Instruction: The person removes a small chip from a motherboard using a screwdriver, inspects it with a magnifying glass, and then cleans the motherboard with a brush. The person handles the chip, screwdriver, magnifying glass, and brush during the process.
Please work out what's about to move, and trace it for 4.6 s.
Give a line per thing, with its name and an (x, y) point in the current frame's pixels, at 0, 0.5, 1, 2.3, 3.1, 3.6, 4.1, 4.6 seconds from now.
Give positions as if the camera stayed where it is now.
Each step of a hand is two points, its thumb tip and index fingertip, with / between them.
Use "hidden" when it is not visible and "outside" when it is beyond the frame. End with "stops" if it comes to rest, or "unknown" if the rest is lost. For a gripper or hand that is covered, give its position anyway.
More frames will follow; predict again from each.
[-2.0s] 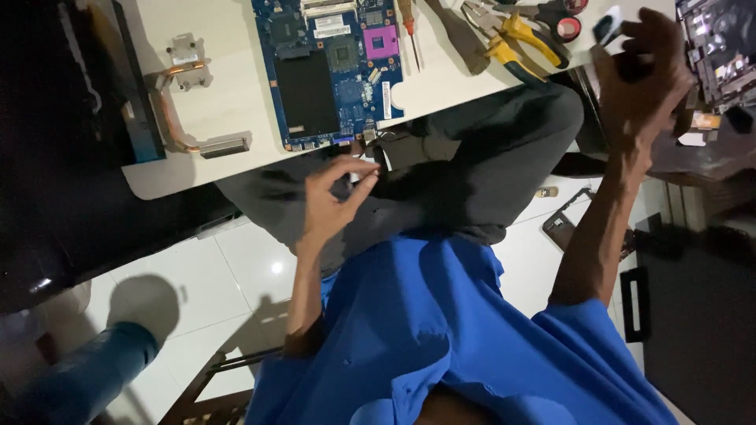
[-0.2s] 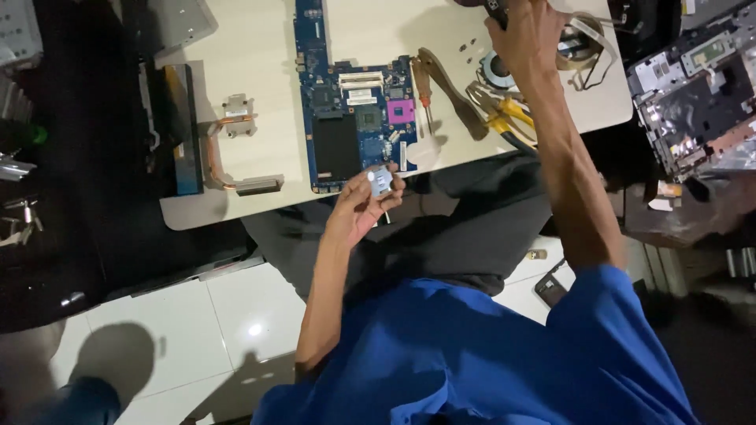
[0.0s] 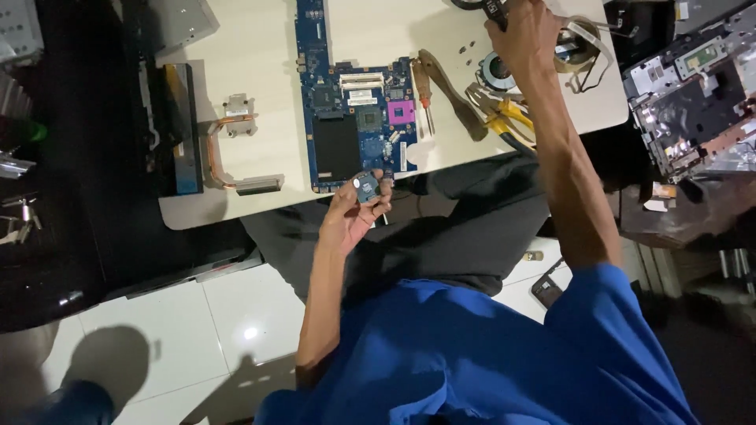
small square processor chip: (366, 185) (380, 200) (384, 206) (386, 210) (389, 209) (387, 209) (388, 207) (387, 182)
black magnifying glass: (487, 6) (490, 10) (452, 36) (449, 38) (468, 39) (478, 41) (485, 43) (495, 48)
left hand: (355, 193)/(380, 175) (368, 205)/(390, 187) (374, 210)/(396, 194) (375, 211)/(398, 198) (378, 211)/(403, 198) (377, 212)/(401, 198) (375, 209)/(402, 196) (376, 186)/(399, 173)
right hand: (495, 19)/outside (492, 12)/outside (471, 53)/(483, 50) (461, 57)/(466, 55) (480, 55)/(479, 53) (489, 52)/(498, 69) (491, 53)/(487, 64) (500, 50)/(496, 60)

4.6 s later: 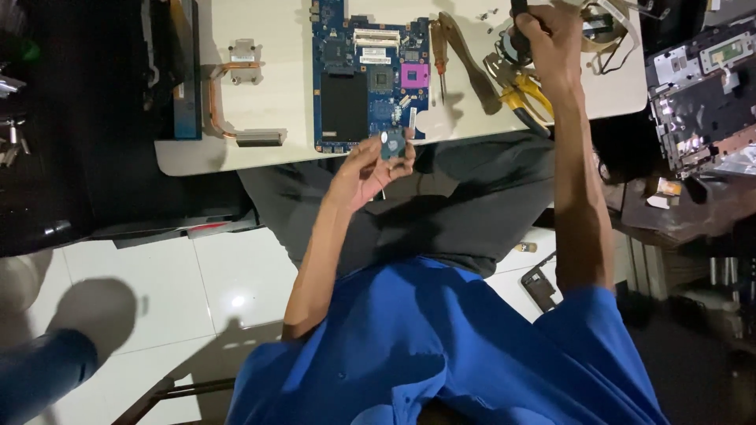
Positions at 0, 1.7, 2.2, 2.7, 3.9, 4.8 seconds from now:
small square processor chip: (392, 143) hidden hidden hidden outside outside
black magnifying glass: (519, 14) (405, 18) (433, 3) (417, 0) (413, 11) (407, 5)
left hand: (381, 145)/(406, 136) outside (368, 38)/outside outside outside outside
right hand: (523, 17)/(517, 29) (419, 52)/(435, 33) (434, 51)/(454, 30) (423, 49)/(438, 26) (420, 66)/(441, 36) (418, 63)/(436, 33)

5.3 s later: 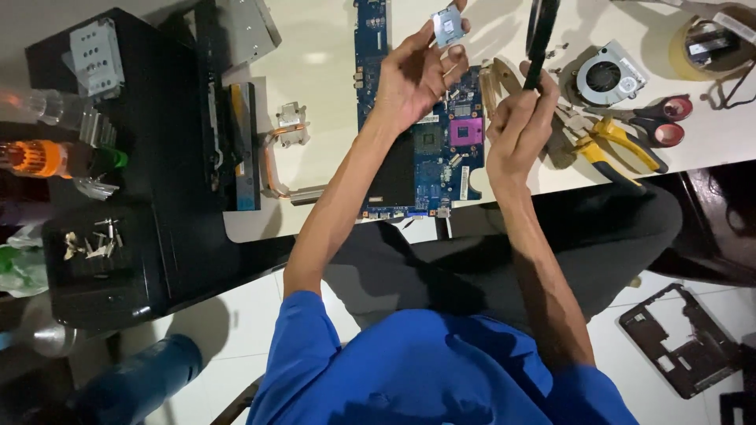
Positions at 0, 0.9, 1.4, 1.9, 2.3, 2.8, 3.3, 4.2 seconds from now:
small square processor chip: (448, 26) (448, 38) (430, 44) (469, 71) (475, 81) (465, 87) (446, 101) (430, 25)
black magnifying glass: (540, 38) (529, 36) (517, 39) (487, 48) (491, 51) (481, 63) (477, 70) (479, 58)
left hand: (428, 31)/(455, 11) (438, 38)/(464, 12) (422, 33)/(449, 10) (463, 59)/(509, 37) (475, 71)/(512, 43) (467, 75)/(502, 60) (465, 89)/(485, 82) (411, 35)/(424, 43)
right hand: (528, 95)/(522, 68) (517, 93)/(510, 77) (513, 95)/(504, 83) (462, 99)/(493, 80) (460, 96)/(485, 87) (460, 98)/(491, 70) (460, 105)/(487, 79) (486, 112)/(498, 86)

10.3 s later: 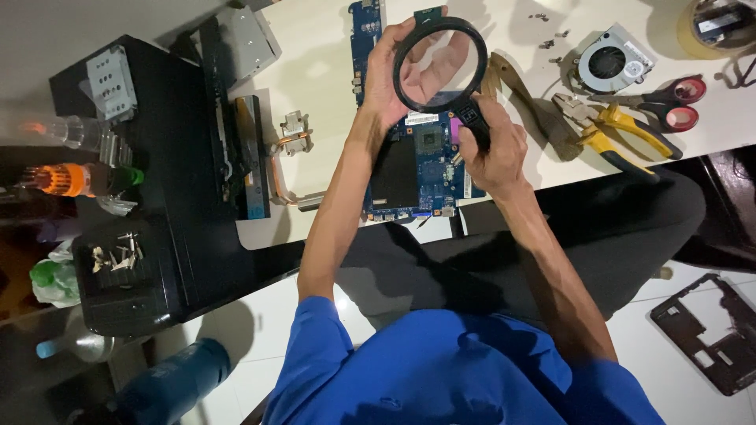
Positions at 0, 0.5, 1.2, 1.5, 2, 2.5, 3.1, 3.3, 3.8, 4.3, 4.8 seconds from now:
left hand: (411, 29)/(443, 17) (411, 30)/(440, 16) (409, 29)/(442, 20) (412, 30)/(445, 16) (409, 28)/(445, 20) (409, 26)/(446, 16) (410, 29)/(442, 18) (410, 28)/(444, 16) (409, 28)/(442, 15) (411, 25)/(430, 49) (411, 23)/(415, 65)

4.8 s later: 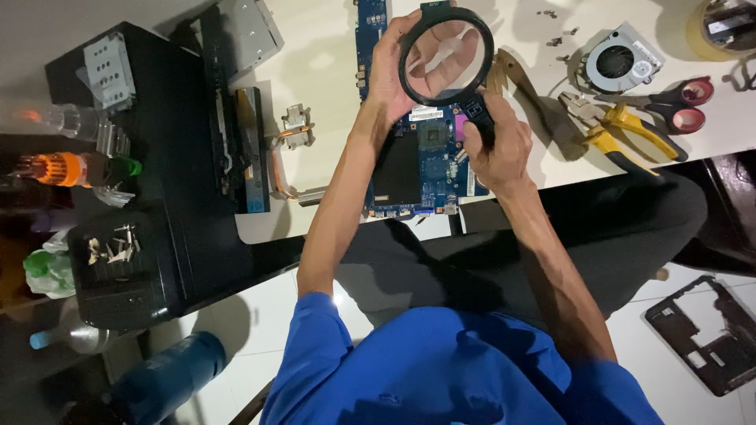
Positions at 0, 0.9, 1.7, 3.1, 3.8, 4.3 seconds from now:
small square processor chip: (435, 11) (437, 10) (436, 10) (435, 10) (433, 12) (448, 35)
black magnifying glass: (451, 66) (453, 65) (452, 66) (453, 65) (467, 57) (552, 26)
left hand: (419, 16)/(422, 60) (418, 20)/(455, 14) (416, 18)/(455, 18) (417, 20)/(454, 14) (416, 28)/(441, 22) (461, 52)/(452, 16)
right hand: (467, 129)/(485, 97) (469, 129)/(485, 94) (467, 130)/(481, 94) (469, 129)/(485, 95) (476, 123)/(496, 89) (530, 92)/(513, 76)

